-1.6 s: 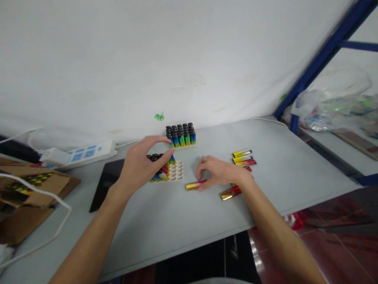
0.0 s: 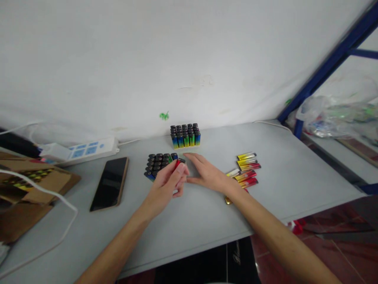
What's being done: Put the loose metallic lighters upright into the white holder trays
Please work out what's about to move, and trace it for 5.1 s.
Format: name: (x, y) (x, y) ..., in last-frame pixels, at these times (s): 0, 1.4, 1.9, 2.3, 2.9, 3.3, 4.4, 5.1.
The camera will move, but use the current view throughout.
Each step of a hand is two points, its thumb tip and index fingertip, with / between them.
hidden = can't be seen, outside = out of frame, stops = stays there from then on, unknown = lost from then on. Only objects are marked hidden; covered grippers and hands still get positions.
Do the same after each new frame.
red and gold lighter: (178, 166) (162, 156) (172, 162) (174, 161) (177, 152) stops
yellow and silver lighter: (247, 156) (247, 156) (247, 156) (247, 156) (247, 156) (247, 156) (195, 164) (179, 167)
left hand: (187, 164)/(186, 174) (166, 146)/(171, 150) (178, 159)/(178, 158) (180, 161)/(177, 161) (169, 155)/(168, 148) (173, 172)/(165, 141) (189, 165)/(193, 163) (183, 169)/(186, 167)
right hand: (184, 180)/(182, 156) (182, 184)/(179, 155) (182, 184)/(179, 155) (182, 184)/(179, 155) (183, 178)/(180, 153) (203, 160)/(199, 147) (204, 160)/(196, 155) (197, 147)/(196, 149)

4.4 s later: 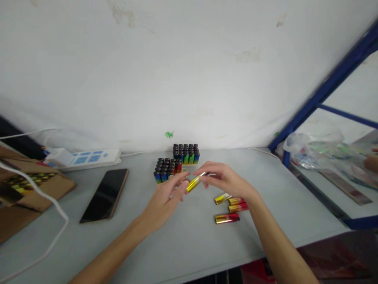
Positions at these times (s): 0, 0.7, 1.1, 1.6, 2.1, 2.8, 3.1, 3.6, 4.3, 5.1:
white holder tray with lighters: (169, 170) (169, 170) (169, 170) (169, 170) (169, 170) (169, 170) (169, 170) (169, 170) (179, 173) (177, 174)
yellow and silver lighter: (195, 182) (179, 184) (171, 185) (172, 188) (166, 178) (179, 171) (178, 175) hidden hidden hidden
yellow and silver lighter: (241, 186) (241, 186) (241, 186) (241, 186) (241, 186) (241, 186) (241, 186) (238, 186) (236, 187) (236, 175)
left hand: (189, 183)/(193, 181) (183, 186)/(185, 185) (181, 181)/(173, 195) (182, 186)/(174, 196) (173, 181)/(170, 180) (182, 170)/(182, 171) (179, 171)/(182, 172) (177, 176)/(180, 166) (176, 181)/(175, 161) (177, 184)/(170, 156)
right hand: (203, 179)/(196, 174) (197, 167)/(195, 168) (195, 171)/(193, 172) (193, 177)/(190, 177) (181, 189)/(183, 167) (181, 189)/(184, 166) (181, 189)/(183, 166) (218, 175)/(213, 166) (243, 184)/(241, 185) (242, 175)/(242, 174)

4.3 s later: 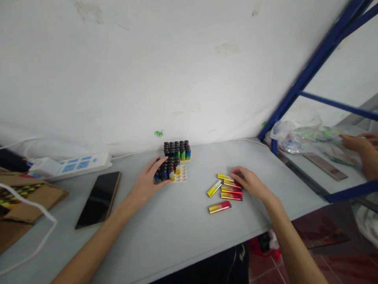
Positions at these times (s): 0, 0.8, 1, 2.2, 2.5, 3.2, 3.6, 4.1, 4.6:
yellow and silver lighter: (227, 177) (226, 166) (215, 164) (166, 182) (165, 185) (164, 178) (170, 168) (172, 169) (173, 171)
left hand: (168, 178)/(166, 159) (170, 181)/(161, 154) (169, 180)/(161, 154) (174, 180)/(164, 192) (173, 181)/(161, 194) (175, 176)/(168, 177) (172, 159)/(173, 159) (175, 169)/(176, 171) (179, 171)/(178, 172)
right hand: (234, 174)/(232, 175) (231, 166)/(232, 165) (220, 160)/(221, 157) (179, 186)/(180, 164) (179, 185)/(180, 167) stops

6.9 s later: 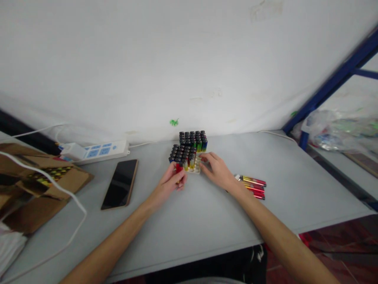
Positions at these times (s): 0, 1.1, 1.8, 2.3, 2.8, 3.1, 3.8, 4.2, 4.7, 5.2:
red and gold lighter: (178, 170) (176, 174) (186, 159) (191, 161) stops
red and gold lighter: (254, 181) (254, 181) (254, 181) (254, 181) (254, 181) (254, 181) (254, 179) (251, 178) (202, 175) (185, 174)
left hand: (187, 171)/(182, 173) (187, 170)/(180, 176) (195, 155)/(197, 154) (198, 163)/(195, 160) (197, 166)/(194, 162) (196, 166)/(198, 162) (187, 183)/(193, 181) (189, 181)/(192, 182) (193, 180)/(195, 175) (193, 178)/(188, 175)
right hand: (201, 164)/(198, 159) (195, 171)/(196, 155) (193, 173)/(196, 151) (193, 173)/(195, 151) (193, 173)/(195, 151) (193, 173)/(195, 152) (255, 180)/(252, 173) (252, 177)/(252, 179) (204, 171)/(205, 168) (210, 155)/(208, 157)

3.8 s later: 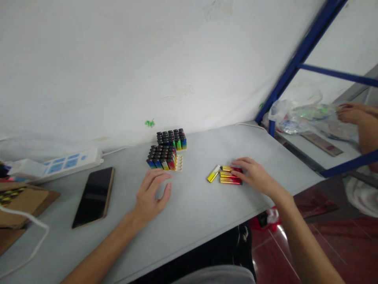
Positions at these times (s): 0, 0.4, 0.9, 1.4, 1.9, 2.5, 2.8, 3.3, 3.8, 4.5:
red and gold lighter: (232, 169) (229, 168) (180, 172) (165, 174) (155, 172) (151, 180) (151, 180) (160, 157) (174, 150) (179, 149)
left hand: (168, 182)/(172, 179) (169, 181)/(173, 181) (172, 179)/(175, 174) (173, 177)/(169, 175) (165, 172)/(163, 173) (160, 175)/(153, 188) (161, 174)/(154, 187) (167, 158)/(166, 156) (179, 148)/(179, 145) (178, 150)/(186, 146)
right hand: (232, 169)/(230, 164) (230, 167)/(231, 169) (181, 168)/(183, 165) (188, 152)/(188, 155) (177, 176)/(176, 152) (177, 175)/(175, 151) (178, 174)/(175, 151) (176, 173)/(177, 149) stops

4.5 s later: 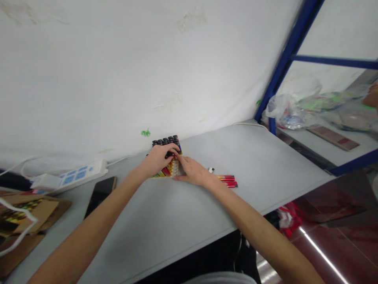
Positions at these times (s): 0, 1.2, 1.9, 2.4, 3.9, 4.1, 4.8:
red and gold lighter: (226, 177) (226, 177) (222, 177) (178, 179) (160, 182) (161, 183) (171, 155)
left hand: (172, 157)/(180, 152) (175, 157)/(180, 156) (184, 186)/(188, 188) (180, 184)/(184, 175) (164, 172)/(165, 188) (164, 171)/(168, 187) (174, 153)/(172, 150)
right hand: (175, 179)/(172, 155) (181, 176)/(179, 162) (223, 176)/(225, 175) (179, 178)/(183, 173) (180, 172)/(176, 156) (179, 172)/(176, 157) (173, 178)/(174, 155)

